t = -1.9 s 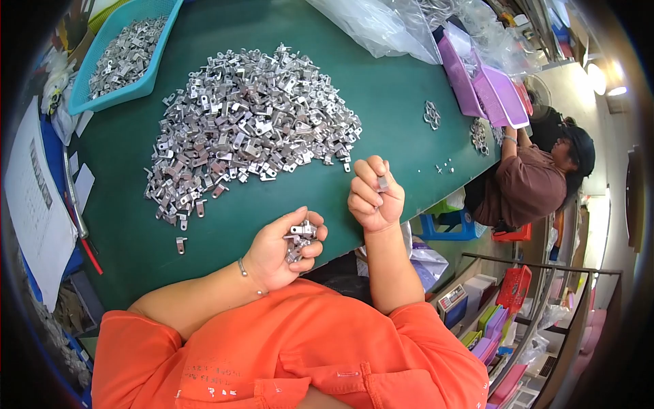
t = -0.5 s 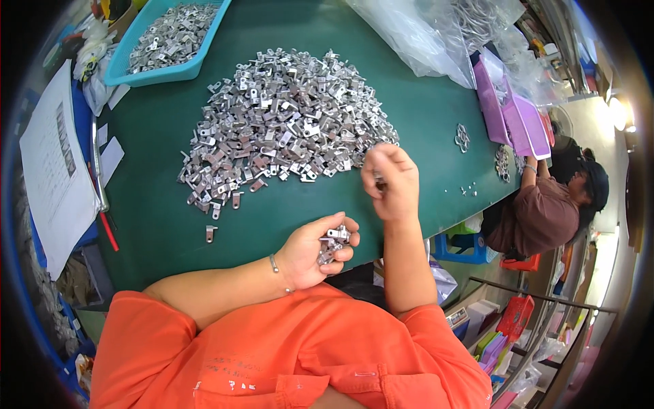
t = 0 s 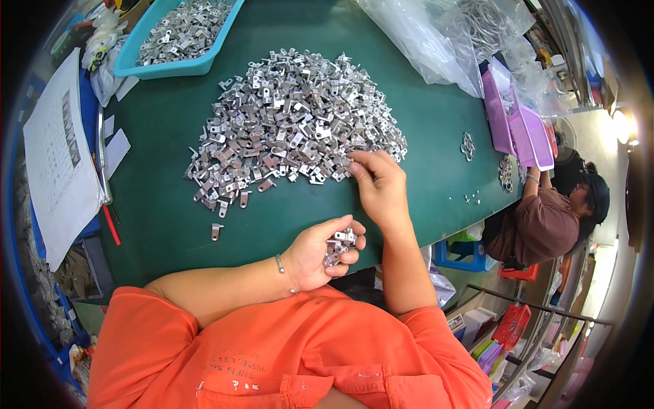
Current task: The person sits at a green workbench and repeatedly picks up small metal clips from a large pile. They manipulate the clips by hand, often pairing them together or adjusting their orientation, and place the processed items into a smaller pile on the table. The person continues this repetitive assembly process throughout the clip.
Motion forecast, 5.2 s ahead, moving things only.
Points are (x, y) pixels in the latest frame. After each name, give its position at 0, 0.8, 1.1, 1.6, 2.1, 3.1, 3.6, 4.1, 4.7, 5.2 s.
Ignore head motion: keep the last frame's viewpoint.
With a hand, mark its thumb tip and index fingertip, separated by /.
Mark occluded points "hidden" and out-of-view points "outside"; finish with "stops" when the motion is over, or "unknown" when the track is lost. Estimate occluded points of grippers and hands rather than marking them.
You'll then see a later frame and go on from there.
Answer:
handful of metal clips: (339, 246) (338, 244) (332, 224) (330, 225) (328, 224) (335, 227) (335, 219) (334, 217) (347, 231) (347, 233)
small metal clip: (348, 162) (381, 182) (359, 192) (358, 203) (363, 207) hidden hidden hidden hidden hidden
left hand: (344, 215)/(360, 231) (348, 214)/(355, 222) (344, 200)/(348, 204) (345, 204)/(349, 202) (343, 210)/(348, 203) (340, 200)/(347, 204) (318, 179)/(351, 188) (329, 184)/(348, 196) (348, 200)/(365, 215) (346, 202)/(363, 215)
right hand: (353, 163)/(355, 159) (387, 179)/(377, 180) (366, 197)/(363, 192) (364, 206)/(370, 202) (378, 211)/(390, 198) (335, 145)/(333, 138) (346, 158)/(344, 158) (309, 141)/(288, 131) (327, 144)/(305, 136) (316, 163)/(319, 151)

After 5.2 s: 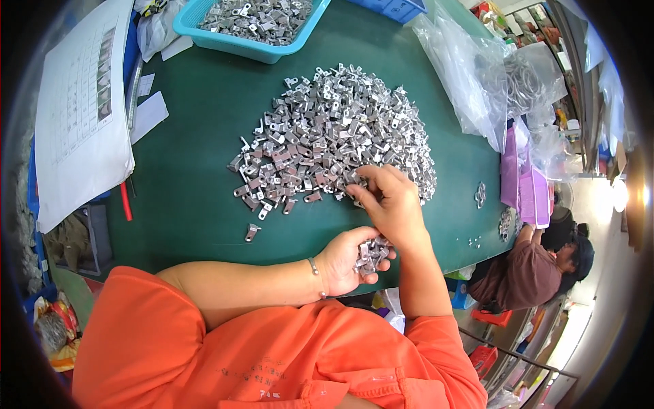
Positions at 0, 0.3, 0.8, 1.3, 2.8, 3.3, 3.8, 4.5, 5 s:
handful of metal clips: (372, 256) (370, 256) (365, 255) (363, 253) (362, 252) (362, 252) (363, 252) (361, 246) (367, 248)
small metal clip: hidden hidden hidden hidden (418, 172) (400, 172) hidden hidden hidden
right hand: (361, 184)/(366, 174) (390, 182)/(386, 173) (383, 168)/(385, 159) (389, 167)/(385, 163) (421, 166)/(415, 158) (406, 167)/(409, 159) (370, 173)/(375, 169) (385, 212)/(387, 213) (381, 158)/(381, 153)

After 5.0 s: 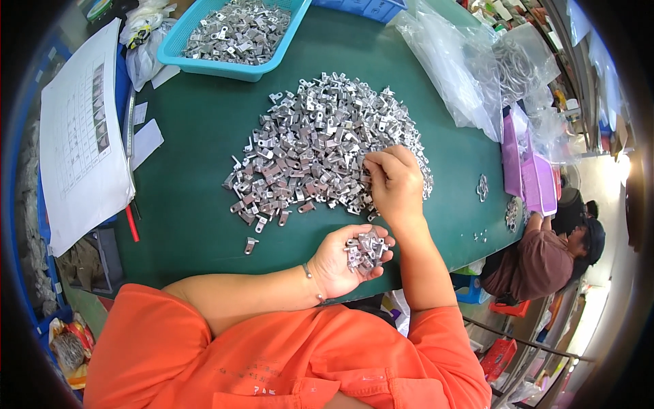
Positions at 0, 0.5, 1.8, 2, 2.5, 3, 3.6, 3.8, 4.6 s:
handful of metal clips: (365, 252) (369, 247) (428, 299) (413, 289) hidden hidden hidden hidden hidden
small metal clip: hidden hidden hidden hidden hidden hidden (371, 254) (374, 267) (339, 290)
small metal clip: hidden hidden hidden hidden hidden hidden (383, 262) (381, 266) (349, 280)
left hand: (364, 225)/(378, 231) (366, 219)/(385, 228) (300, 213)/(306, 207) (255, 218)/(233, 170) (309, 258)/(302, 196) (349, 253)/(360, 241) (355, 254)/(366, 252) (364, 268)/(368, 261) (322, 262)/(324, 251)
right hand: (371, 163)/(370, 158) (358, 29)/(342, 24) (439, 293)/(437, 280) (426, 285)/(420, 273) (428, 279)/(428, 275) (380, 238)/(393, 227) (389, 265)/(398, 243) (389, 271)/(394, 247) (366, 260)/(361, 255)

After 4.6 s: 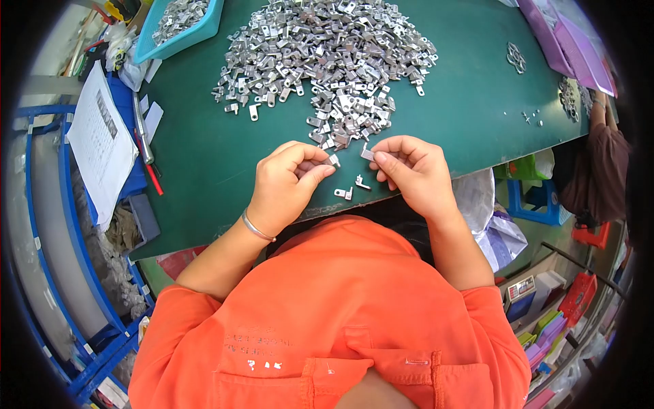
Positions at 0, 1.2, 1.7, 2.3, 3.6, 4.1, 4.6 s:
small metal clip: hidden hidden (319, 136) (322, 180) hidden hidden hidden
left hand: (327, 167)/(325, 154) (202, 30)/(203, 24) (307, 145)/(310, 134) (314, 174)/(317, 167) (324, 178)/(332, 172) (333, 156)/(331, 140) (334, 165)/(329, 155)
right hand: (376, 155)/(372, 151) (379, 149)/(381, 135) (355, 148)/(357, 140) (342, 135)/(346, 129) (391, 150)/(391, 142) (360, 151)/(366, 147) (375, 168)/(375, 165)

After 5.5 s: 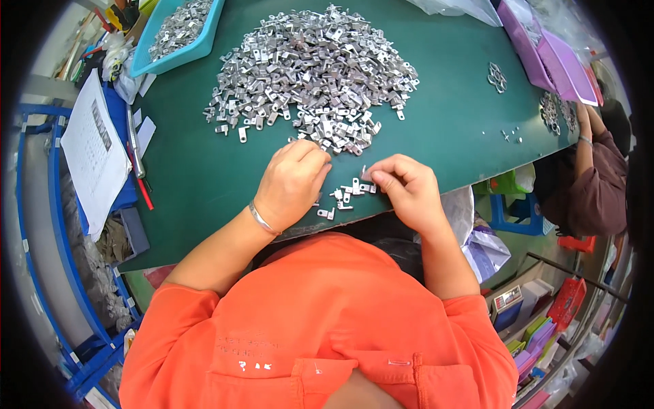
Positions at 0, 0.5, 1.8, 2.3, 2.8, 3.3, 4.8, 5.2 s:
small metal clip: hidden hidden (332, 163) (328, 175) hidden hidden hidden hidden
small metal clip: hidden hidden (360, 157) (362, 172) hidden hidden hidden hidden
left hand: (327, 167)/(328, 158) (317, 176)/(323, 170) (317, 156)/(321, 152) (313, 185)/(323, 181) (226, 75)/(223, 69) (255, 91)/(257, 82) (313, 156)/(315, 151) (310, 154)/(311, 145)
right hand: (373, 176)/(370, 171) (370, 153)/(371, 148) (368, 155)/(365, 158) (370, 171)/(368, 169) (341, 157)/(343, 151) (364, 171)/(363, 159) (385, 160)/(386, 156) (386, 167)/(395, 162)

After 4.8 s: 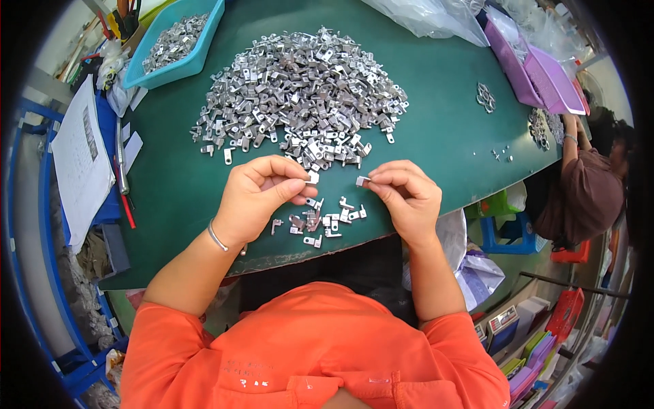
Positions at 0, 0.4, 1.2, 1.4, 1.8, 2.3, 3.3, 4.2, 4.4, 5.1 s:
small metal clip: hidden hidden hidden hidden (301, 178) (292, 194) hidden hidden hidden hidden
left hand: (298, 180)/(300, 174) (294, 177)/(296, 169) (293, 180)/(294, 166) (288, 177)/(289, 165) (283, 173)/(290, 164) (286, 193)/(289, 188) (290, 181)/(291, 170) (302, 178)/(307, 156) (304, 179)/(301, 162) (303, 182)/(309, 166)
right hand: (373, 184)/(374, 179) (374, 191)/(383, 185) (323, 172)/(326, 167) (322, 172)/(326, 169) (342, 172)/(334, 157) (351, 180)/(345, 173) (338, 148)/(330, 144) (333, 194)/(334, 180) (327, 183)/(332, 176) (334, 173)/(325, 165)

